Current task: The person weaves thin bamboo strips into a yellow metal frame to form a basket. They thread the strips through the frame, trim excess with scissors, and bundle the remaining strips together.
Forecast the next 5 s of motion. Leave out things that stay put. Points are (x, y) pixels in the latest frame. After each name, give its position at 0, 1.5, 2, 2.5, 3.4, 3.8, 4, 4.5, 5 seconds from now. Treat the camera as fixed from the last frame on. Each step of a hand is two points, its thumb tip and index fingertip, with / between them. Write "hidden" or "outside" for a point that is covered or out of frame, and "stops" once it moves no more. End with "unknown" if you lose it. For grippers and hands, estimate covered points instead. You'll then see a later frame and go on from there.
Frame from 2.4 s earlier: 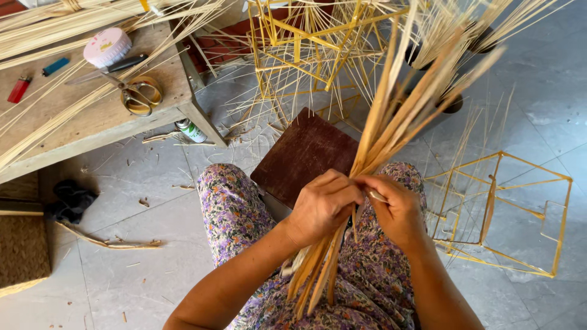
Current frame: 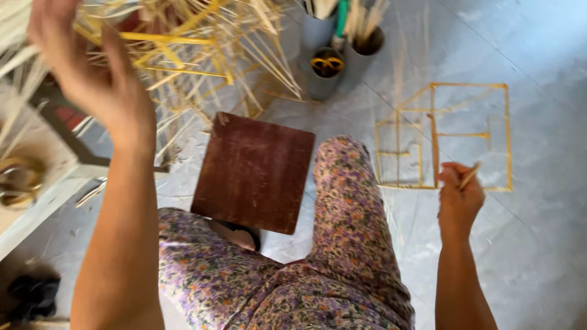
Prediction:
yellow frame with bamboo strips: (442, 139) hidden (239, 203) (229, 185) (225, 222) (223, 208) (201, 226) (204, 192) (197, 196)
short tan tying strip: (469, 176) hidden (436, 202) (413, 204) (384, 207) (404, 177) (367, 145) (345, 150) (324, 94)
left hand: (107, 45)/(73, 12) (290, 270)/(241, 191) (116, 250)/(93, 230) (85, 189)/(74, 173) (85, 125)/(92, 131) unknown

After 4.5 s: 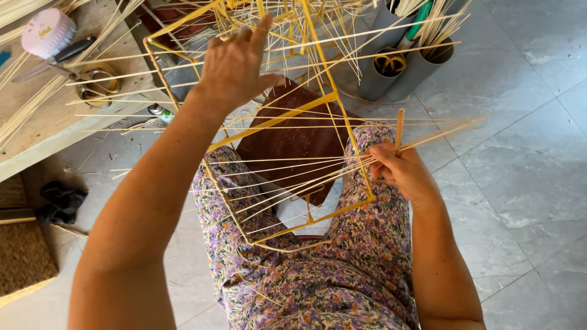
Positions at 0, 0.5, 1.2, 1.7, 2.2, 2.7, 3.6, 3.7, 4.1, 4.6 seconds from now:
yellow frame with bamboo strips: (271, 124) (270, 120) (271, 128) (281, 136) (283, 135) (286, 138) (283, 133) stops
short tan tying strip: (400, 131) (402, 68) (380, 162) (382, 169) (351, 115) (373, 152) (394, 110) (392, 105) (361, 109) (361, 114)
left hand: (282, 83)/(264, 32) (323, 86)/(319, 94) (340, 117)/(334, 112) (357, 141)/(344, 136) (350, 129)/(342, 128) (361, 123)/(352, 119) (369, 123)/(368, 124) (369, 125)/(364, 128) (369, 123)/(366, 130) (358, 132)/(362, 129)
right hand: (377, 149)/(370, 157) (371, 87)/(356, 93) (360, 163)/(347, 162) (395, 178)/(386, 165) (356, 139)/(352, 140) (380, 163)/(381, 153) (373, 108)/(379, 102) (371, 102)/(378, 95) (373, 125)/(383, 123) (375, 125)/(371, 114)

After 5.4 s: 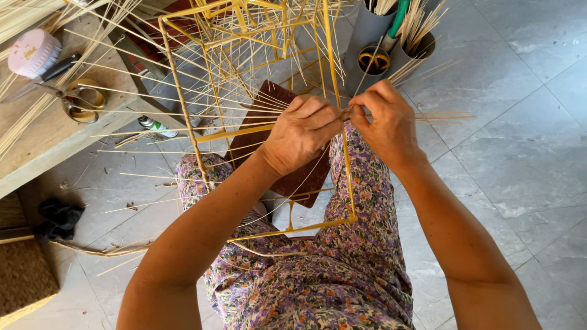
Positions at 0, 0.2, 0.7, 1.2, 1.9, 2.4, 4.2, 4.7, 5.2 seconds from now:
yellow frame with bamboo strips: (266, 126) (268, 127) (273, 122) (283, 116) (276, 137) (207, 1) outside stops
left hand: (331, 133)/(340, 126) (322, 140)/(333, 131) (318, 146)/(327, 130) (291, 245)/(297, 238) outside/(301, 325) outside (286, 147)/(292, 143) (281, 149)/(288, 145) (280, 147)/(286, 144)
right hand: (356, 106)/(355, 104) (354, 103)/(357, 102) (373, 111)/(374, 100) (354, 204)/(351, 200) (377, 255)/(387, 256) (414, 63)/(426, 64) unknown

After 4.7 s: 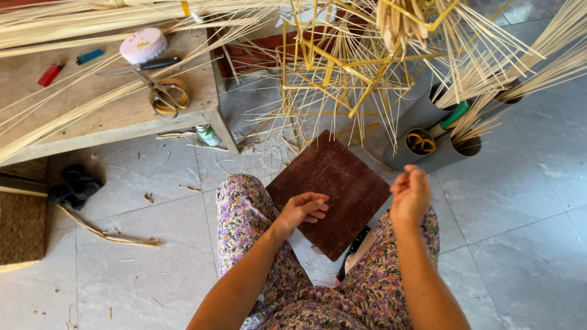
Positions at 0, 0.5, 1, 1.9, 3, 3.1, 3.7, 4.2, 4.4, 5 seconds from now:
left hand: (320, 200)/(326, 198) (319, 198)/(324, 195) (319, 198)/(323, 196) (319, 197)/(324, 194) (266, 211)/(254, 210) (245, 228)/(243, 223) (265, 232)/(268, 227) (265, 239)/(267, 234) (269, 241)/(269, 238) (278, 227)/(272, 226)
right hand: (419, 168)/(412, 166) (393, 169)/(385, 173) (391, 170)/(381, 176) (392, 169)/(383, 174) (410, 177)/(401, 179) (412, 181)/(403, 183) (396, 178)/(384, 181) (382, 176)/(371, 180) (381, 177)/(370, 181) (393, 175)/(384, 179)

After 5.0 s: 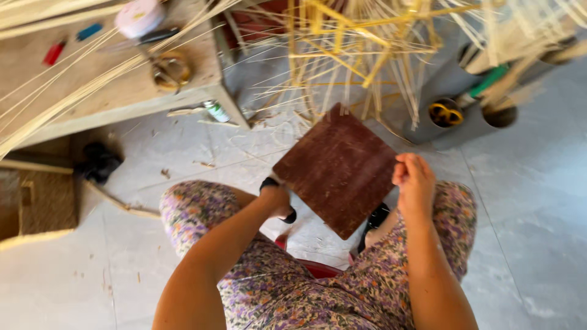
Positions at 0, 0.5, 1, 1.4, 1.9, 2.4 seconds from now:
brass-handled scissors: (162, 68) (159, 63) (157, 62) (159, 73) (343, 172) (373, 177)
left hand: (286, 208)/(281, 207) (176, 67)/(160, 64) (173, 58)/(155, 67) (152, 81)/(167, 74) (341, 203)/(345, 191) (338, 216)/(343, 197)
right hand: (411, 155)/(401, 160) (398, 148)/(389, 153) (386, 147)/(379, 153) (381, 153)/(374, 157) (346, 189)/(340, 169) (375, 186)/(381, 167)

